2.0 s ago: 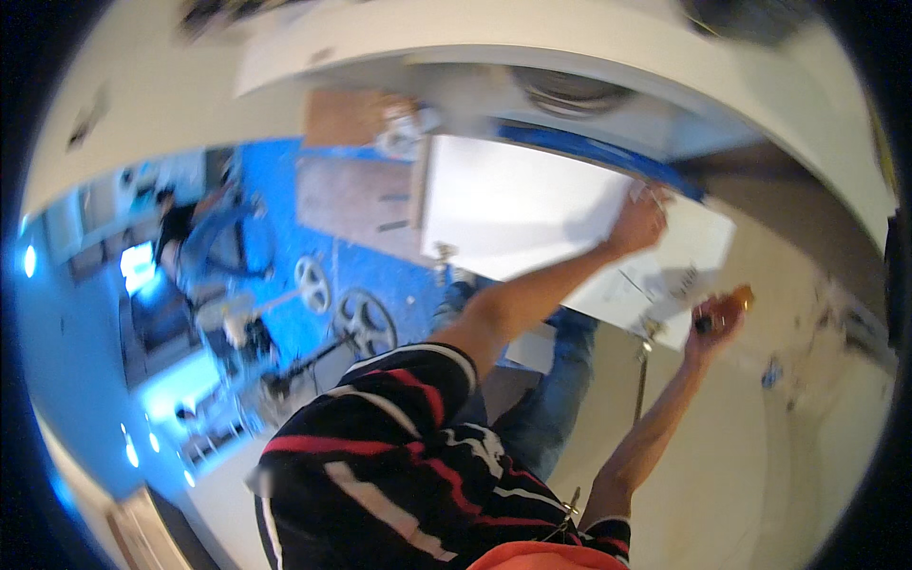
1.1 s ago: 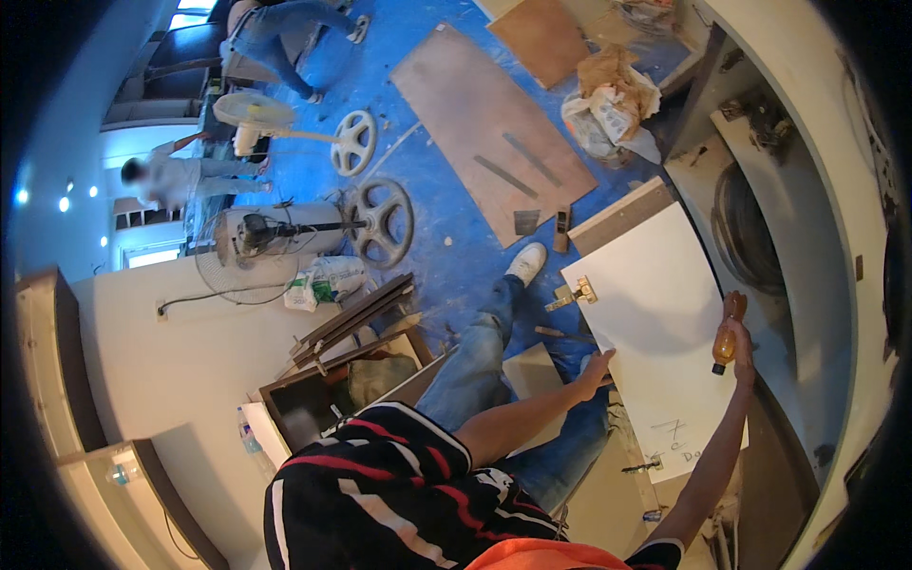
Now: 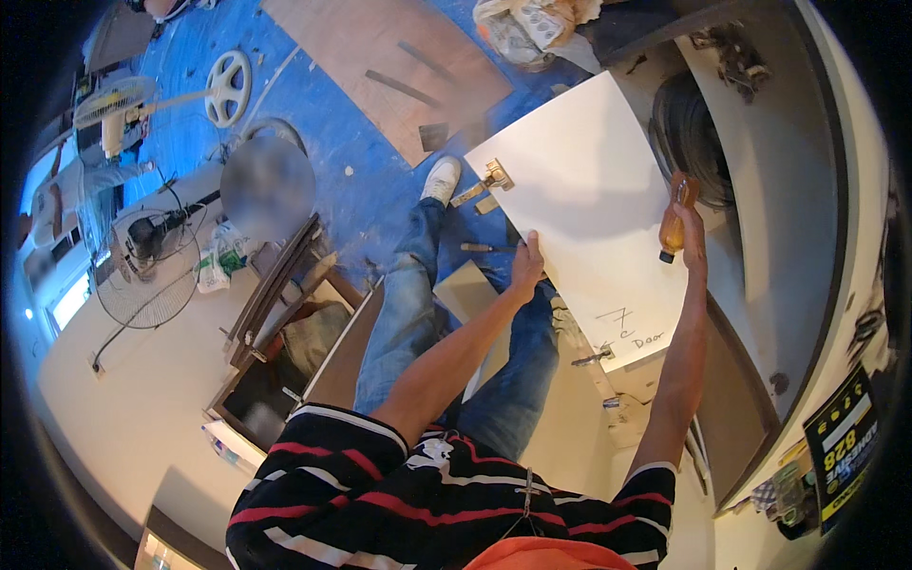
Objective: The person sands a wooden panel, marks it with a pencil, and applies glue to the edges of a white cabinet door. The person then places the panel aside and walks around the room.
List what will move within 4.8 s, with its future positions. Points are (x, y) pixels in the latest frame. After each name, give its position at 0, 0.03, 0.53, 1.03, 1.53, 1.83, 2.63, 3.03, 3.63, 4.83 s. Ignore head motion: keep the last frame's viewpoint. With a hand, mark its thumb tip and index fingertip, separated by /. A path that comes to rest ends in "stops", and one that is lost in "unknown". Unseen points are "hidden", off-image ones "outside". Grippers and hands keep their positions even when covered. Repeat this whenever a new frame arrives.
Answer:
amber glue bottle with black cap: (677, 217) (677, 216) (680, 168) (501, 54) (487, 75) (481, 88) (466, 103) (465, 103) (490, 88) (486, 98)
left hand: (534, 230)/(536, 238) (534, 230)/(536, 238) (503, 241)/(503, 238) (450, 201)/(456, 199) (443, 211)/(447, 207) (414, 250)/(417, 244) stops
right hand: (677, 205)/(671, 205) (677, 204)/(671, 206) (698, 160)/(681, 152) (490, 48)/(506, 52) (476, 61)/(490, 70) (467, 81)/(487, 83) (451, 109)/(468, 101) (452, 107)/(468, 98) (472, 91)/(491, 85) (473, 100)/(492, 87)

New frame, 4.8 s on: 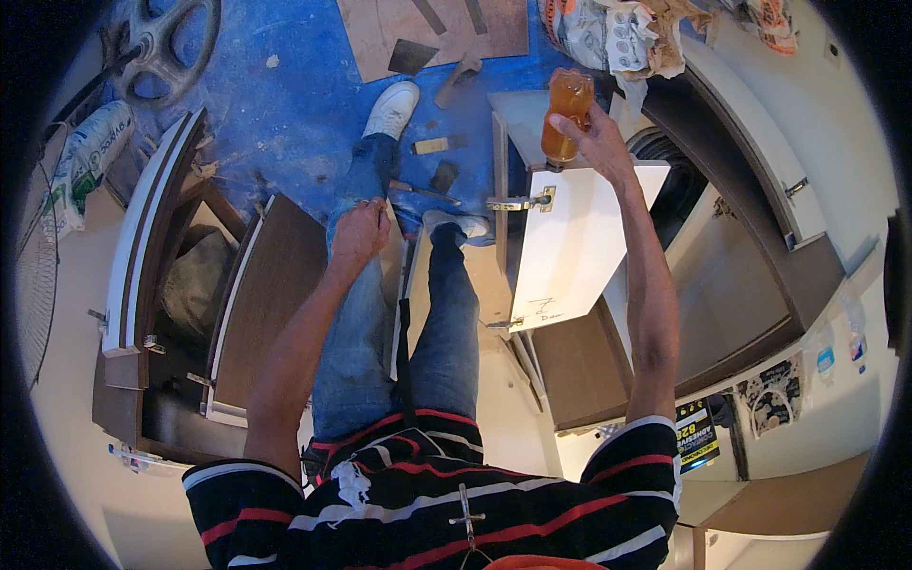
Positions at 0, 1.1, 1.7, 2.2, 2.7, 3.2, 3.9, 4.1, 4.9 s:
amber glue bottle with black cap: (566, 117) (632, 122) (582, 116) (593, 114) (627, 119) (652, 123) (607, 118) (628, 117) (614, 116)
right hand: (560, 119)/(570, 101) (636, 110)/(629, 111) (572, 118)/(585, 102) (579, 113)/(596, 100) (613, 115)/(627, 107) (648, 114)/(650, 113) (598, 120)/(612, 108) (612, 114)/(632, 107) (603, 116)/(619, 108)

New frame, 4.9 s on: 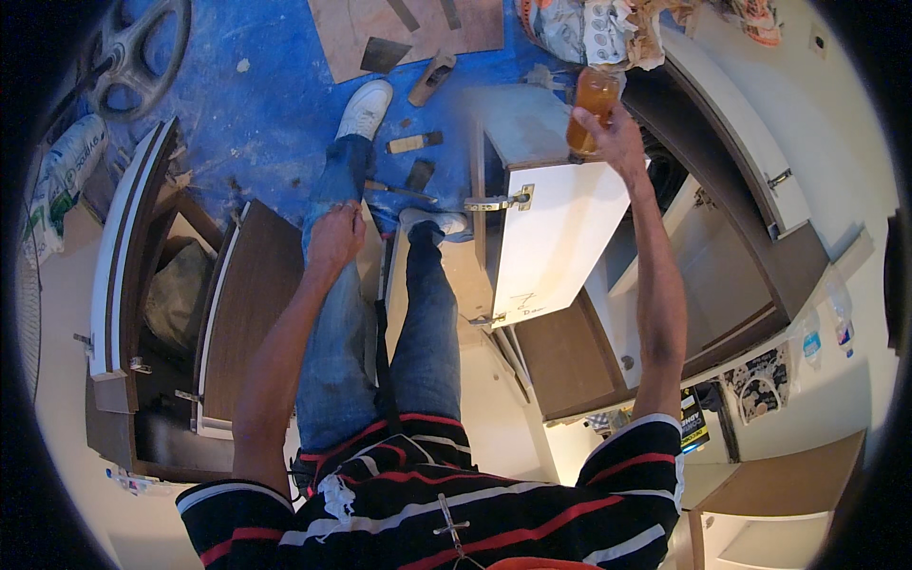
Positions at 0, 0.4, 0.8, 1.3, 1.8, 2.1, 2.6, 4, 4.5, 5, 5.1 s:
amber glue bottle with black cap: (593, 111) (586, 114) (656, 122) (636, 117) (634, 114) (628, 113) (631, 115) (635, 115) (644, 115) (667, 119) (665, 117)
right hand: (581, 112)/(598, 102) (575, 114)/(597, 102) (659, 111)/(655, 114) (623, 110)/(636, 104) (617, 110)/(639, 106) (610, 108)/(633, 107) (615, 110)/(636, 110) (626, 112)/(647, 109) (630, 109)/(651, 108) (653, 112)/(676, 116) (651, 110)/(672, 112)

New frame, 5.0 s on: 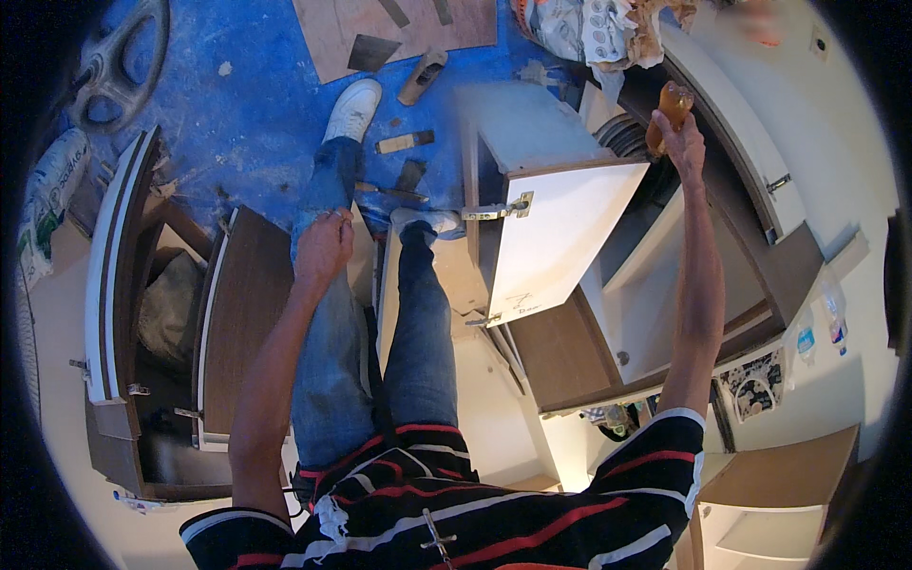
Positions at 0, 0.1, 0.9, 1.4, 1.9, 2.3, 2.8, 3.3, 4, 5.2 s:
amber glue bottle with black cap: (667, 120) (665, 118) (654, 121) (656, 121) (663, 120) (676, 124) (669, 123) (644, 120) (650, 122) (653, 122)
right hand: (653, 113)/(676, 116) (651, 111)/(671, 113) (646, 115)/(662, 112) (643, 116)/(663, 115) (649, 115)/(670, 116) (663, 117)/(679, 119) (658, 119)/(673, 117) (634, 116)/(651, 112) stops

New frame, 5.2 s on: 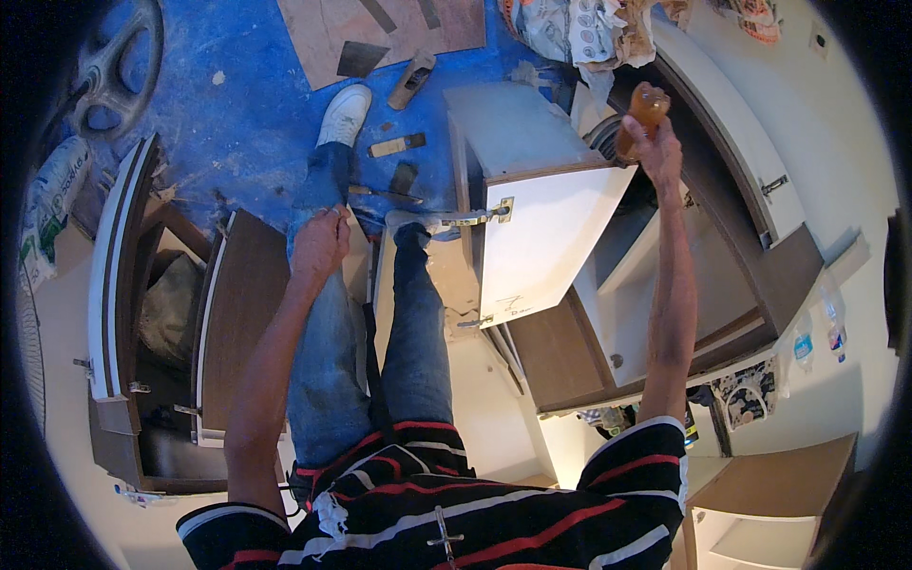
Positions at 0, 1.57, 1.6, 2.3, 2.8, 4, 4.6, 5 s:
amber glue bottle with black cap: (641, 123) (647, 132) (647, 131) (564, 120) (531, 124) (554, 121) (544, 119) (624, 117)
right hand: (626, 120)/(647, 115) (651, 118)/(647, 121) (650, 117)/(645, 120) (545, 125)/(573, 113) (508, 128)/(538, 110) (534, 124)/(567, 116) (530, 121)/(561, 112) (609, 114)/(636, 116)

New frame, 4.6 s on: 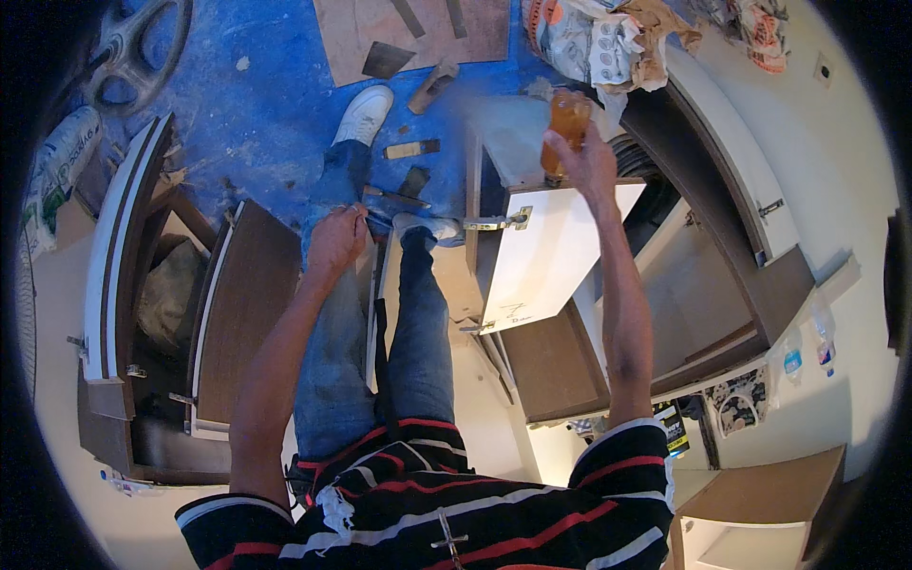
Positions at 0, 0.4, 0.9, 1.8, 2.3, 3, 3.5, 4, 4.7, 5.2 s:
amber glue bottle with black cap: (564, 135) (636, 139) (668, 146) (516, 87) (433, 68) (437, 65) (430, 72) (430, 72) hidden hidden
left hand: (359, 219)/(359, 215) (359, 219)/(360, 214) (359, 218)/(358, 213) (354, 222)/(352, 218) (350, 223)/(351, 216) (357, 213)/(352, 209) (339, 245)/(339, 231) (186, 217)/(189, 200) unknown
right hand: (552, 136)/(579, 130) (623, 135)/(647, 138) (655, 139)/(678, 144) (503, 74)/(521, 83) (432, 49)/(429, 69) (445, 86)/(461, 80) (439, 209)/(458, 179) (475, 164)/(484, 147) outside unknown

